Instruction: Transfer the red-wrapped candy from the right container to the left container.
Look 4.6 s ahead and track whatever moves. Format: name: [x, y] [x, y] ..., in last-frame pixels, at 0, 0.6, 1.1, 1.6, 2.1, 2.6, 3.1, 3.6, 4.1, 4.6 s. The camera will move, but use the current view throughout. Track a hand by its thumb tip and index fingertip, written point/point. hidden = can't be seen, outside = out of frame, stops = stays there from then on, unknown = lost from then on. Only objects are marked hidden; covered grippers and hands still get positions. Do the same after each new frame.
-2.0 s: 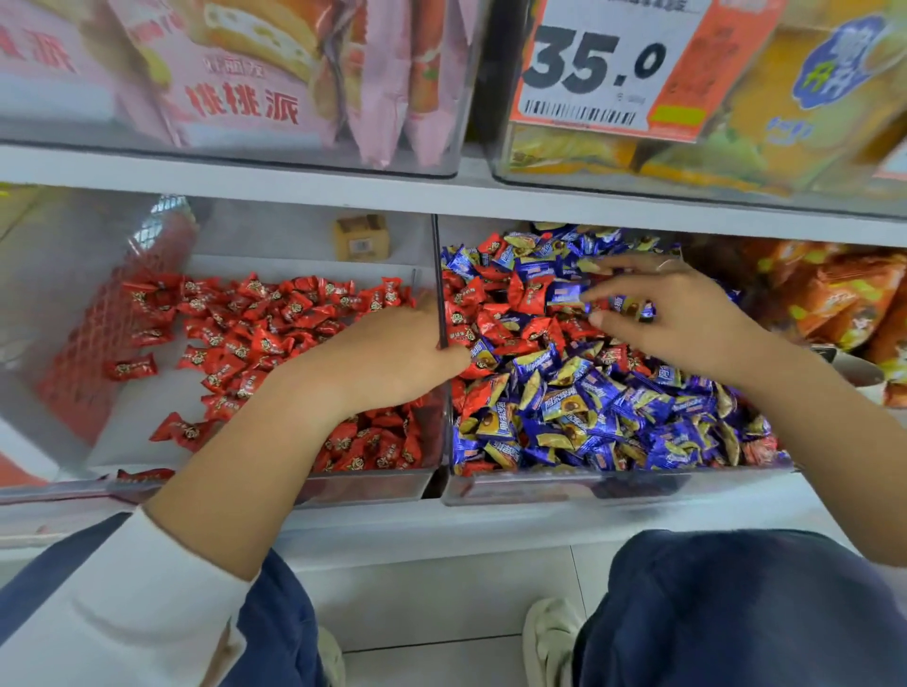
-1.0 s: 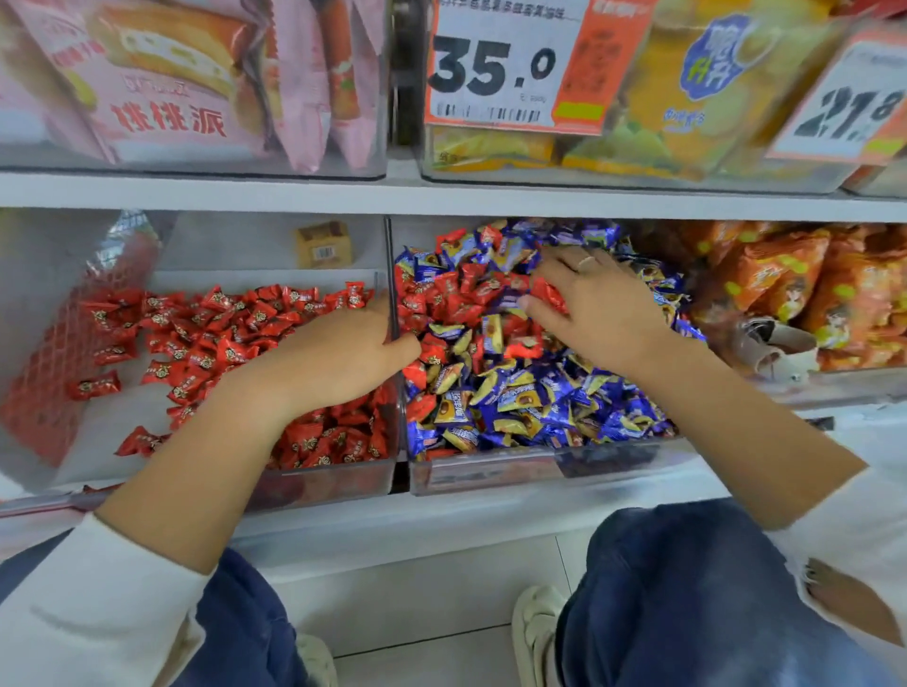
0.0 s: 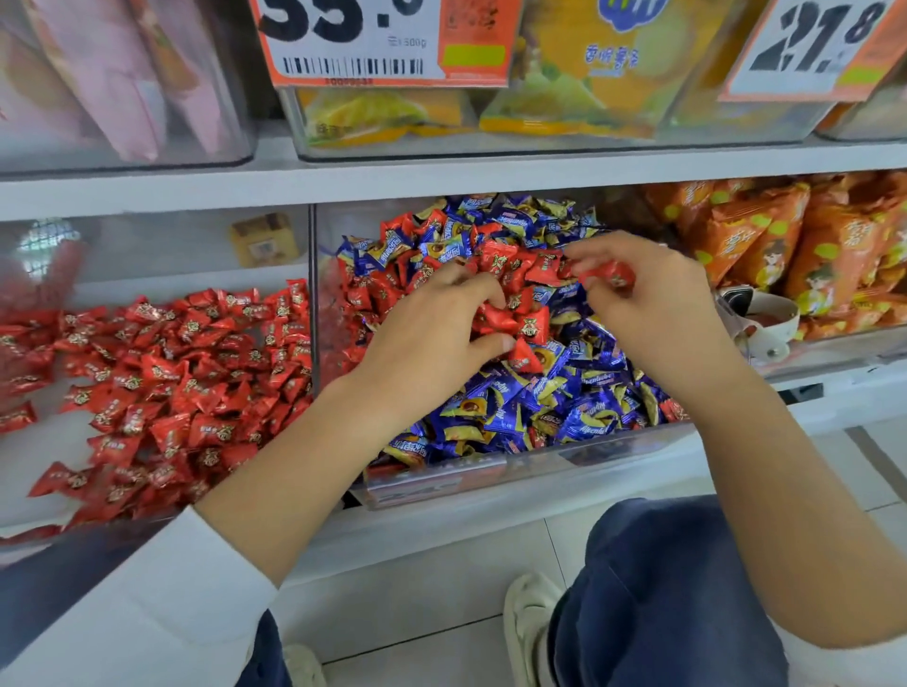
handful of red-wrapped candies: [490, 320] [450, 311] [425, 284] [480, 331] [465, 286] [433, 265] [497, 257] [459, 252] [355, 269] [63, 278]
handful of red-wrapped candies: [607, 272] [538, 328] [597, 278] [534, 319] [627, 249] [550, 287] [619, 264] [589, 249] [505, 259] [186, 308]
left hand: [519, 334]/[506, 296] [475, 311]/[445, 308] [451, 253]/[430, 304] [518, 353]/[499, 286] [490, 284]/[474, 285] [461, 238]/[425, 303] [523, 271]/[479, 222] [476, 257]/[447, 217] [389, 264]/[359, 261] [119, 283]/[97, 328]
right hand: [594, 273]/[561, 249] [514, 336]/[533, 316] [564, 275]/[556, 277] [505, 330]/[502, 297] [589, 226]/[601, 251] [526, 289]/[524, 267] [596, 271]/[572, 234] [538, 248]/[566, 244] [481, 252]/[491, 243] [125, 316]/[152, 296]

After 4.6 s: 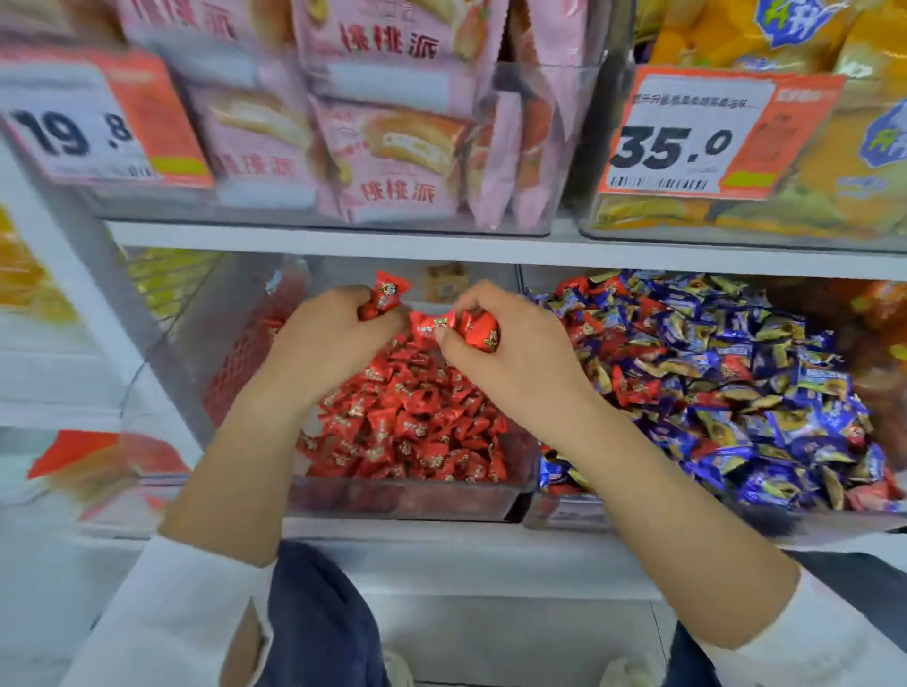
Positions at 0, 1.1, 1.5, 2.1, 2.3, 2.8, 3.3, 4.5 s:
handful of red-wrapped candies: hidden hidden hidden hidden [640, 370] [633, 370] [597, 317] [612, 319]
handful of red-wrapped candies: hidden [637, 388] [794, 348] [707, 402] [701, 398] [773, 354] [727, 369] [833, 331]
left hand: [416, 305]/[385, 333] [558, 376]/[569, 386] [623, 350]/[614, 362] [633, 355]/[618, 353] [655, 366]/[647, 360] [638, 374]/[640, 368] [607, 321]/[613, 304] [629, 314]/[631, 316]
right hand: [433, 328]/[445, 317] [632, 397]/[614, 363] [769, 329]/[774, 359] [708, 412]/[663, 365] [681, 393]/[663, 374] [745, 330]/[765, 370] [694, 362]/[681, 362] [782, 325]/[803, 338]

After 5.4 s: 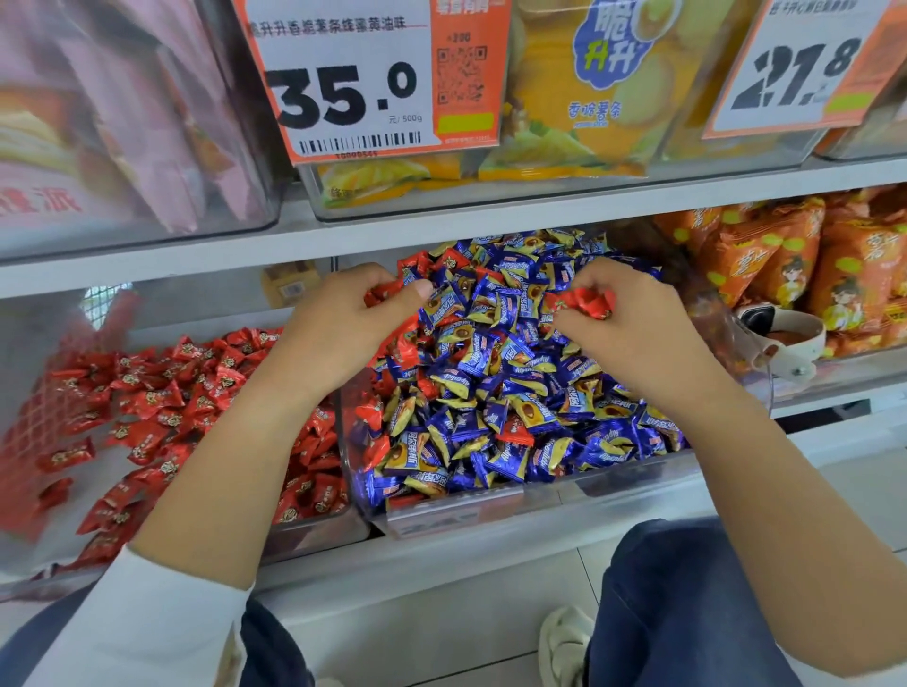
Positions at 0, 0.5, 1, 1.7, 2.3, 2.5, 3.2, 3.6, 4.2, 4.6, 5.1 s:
handful of red-wrapped candies: [387, 297] [378, 323] [88, 350] hidden hidden hidden hidden hidden hidden hidden hidden
handful of red-wrapped candies: [584, 302] [541, 428] [286, 354] hidden hidden hidden hidden hidden hidden hidden hidden
left hand: [428, 277]/[410, 301] [425, 315]/[395, 338] [156, 328]/[152, 359] [296, 352]/[312, 345] [363, 365]/[359, 361] [366, 366]/[363, 352] [365, 364]/[362, 342] [356, 364]/[354, 342] [361, 361]/[359, 356] [418, 344]/[428, 321] [591, 390]/[564, 298]
right hand: [557, 310]/[572, 311] [504, 446]/[505, 420] [251, 354]/[259, 368] [425, 380]/[413, 370] [391, 383]/[384, 337] [454, 343]/[470, 319] [371, 369]/[357, 329] [383, 356]/[381, 335] [494, 327]/[501, 309] [541, 359]/[534, 290] [588, 388]/[604, 355]

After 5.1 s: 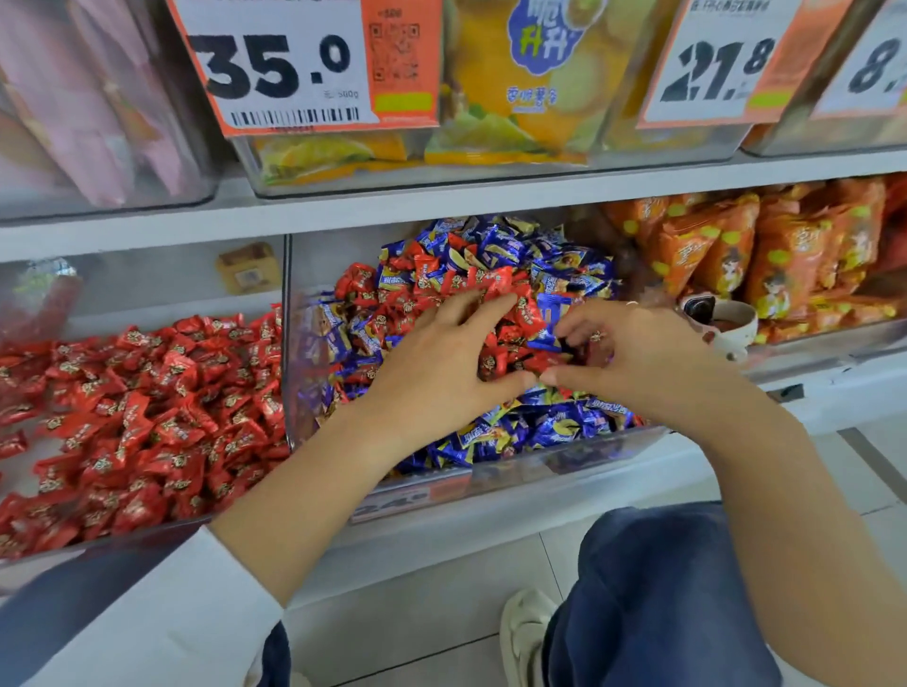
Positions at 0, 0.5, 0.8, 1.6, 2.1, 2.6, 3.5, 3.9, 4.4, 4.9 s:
handful of red-wrapped candies: [495, 354] [454, 322] [425, 311] [417, 307] [485, 326] [487, 342] [412, 296] [432, 284] [414, 299] [86, 347]
handful of red-wrapped candies: hidden hidden [611, 356] [643, 313] [586, 332] [531, 337] [582, 260] [535, 279] [514, 277] [171, 329]
left hand: [539, 373]/[516, 284] [473, 321]/[474, 314] [446, 317]/[454, 295] [466, 295]/[457, 306] [522, 342]/[491, 269] [505, 353]/[489, 314] [435, 294]/[423, 267] [444, 280]/[433, 269] [425, 296]/[437, 246] [140, 357]/[142, 326]
right hand: [536, 371]/[552, 340] [613, 305]/[597, 308] [592, 377]/[595, 335] [596, 300]/[620, 329] [565, 342]/[561, 300] [518, 347]/[481, 284] [550, 253]/[581, 282] [514, 279]/[520, 252] [498, 278]/[495, 253] [127, 348]/[128, 304]

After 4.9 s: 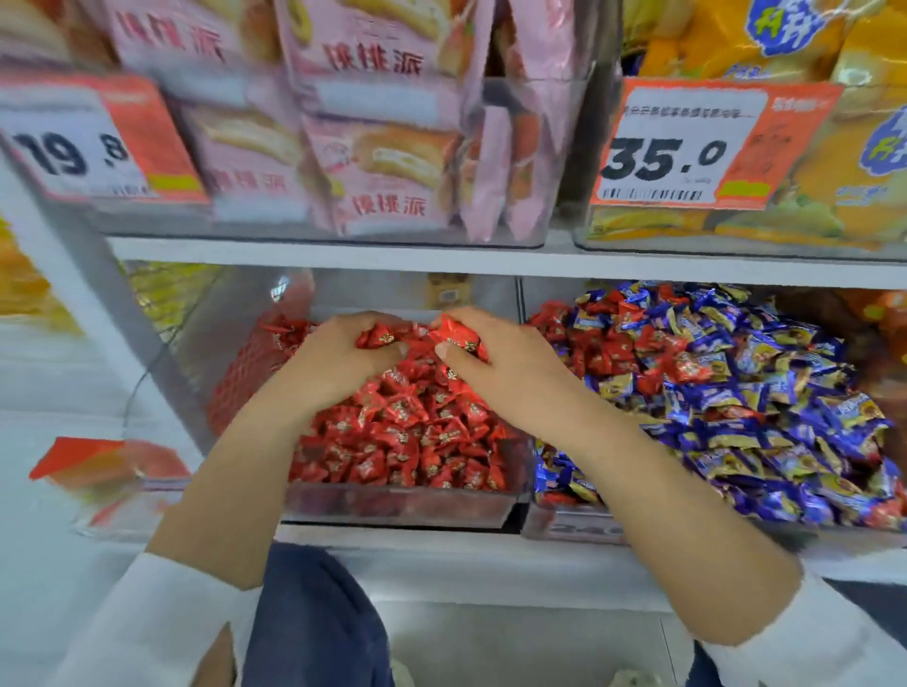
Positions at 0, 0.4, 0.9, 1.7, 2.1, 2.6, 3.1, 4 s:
handful of red-wrapped candies: hidden hidden hidden hidden hidden hidden [763, 416] [739, 418]
left hand: [416, 352]/[413, 327] [427, 329]/[436, 322] [544, 365]/[542, 367] [540, 365]/[525, 339] [535, 368]/[526, 363] [636, 363]/[641, 344] [634, 399]/[633, 357] [652, 416]/[647, 361]
right hand: [433, 345]/[427, 310] [547, 367]/[535, 366] [570, 350]/[556, 310] [550, 366]/[543, 356] [655, 390]/[645, 372] [811, 369]/[788, 341] [743, 415]/[711, 379] [702, 433]/[692, 402]

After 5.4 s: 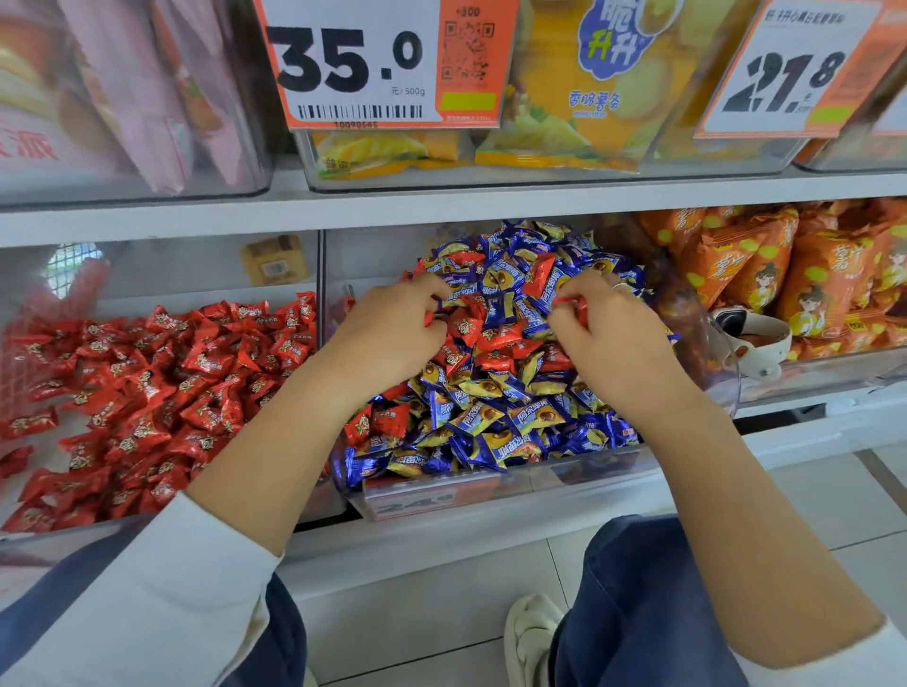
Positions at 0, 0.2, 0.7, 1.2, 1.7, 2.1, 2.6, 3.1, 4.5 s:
handful of red-wrapped candies: [437, 312] [470, 330] [448, 329] [427, 282] [470, 343] [468, 318] [470, 322] [160, 316] hidden
handful of red-wrapped candies: [572, 307] [570, 314] [524, 334] [621, 305] [569, 355] [580, 317] [566, 332] [359, 322] hidden
left hand: [448, 318]/[456, 289] [488, 356]/[486, 290] [462, 336]/[452, 298] [461, 285]/[446, 269] [492, 352]/[467, 332] [481, 325]/[468, 304] [482, 321]/[469, 310] [222, 327]/[210, 320] [350, 328]/[339, 300]
right hand: [556, 302]/[554, 301] [525, 314]/[553, 318] [506, 334]/[493, 316] [594, 308]/[580, 296] [545, 354]/[538, 322] [555, 319]/[561, 313] [542, 337]/[541, 323] [323, 337]/[308, 316] [363, 326]/[362, 323]

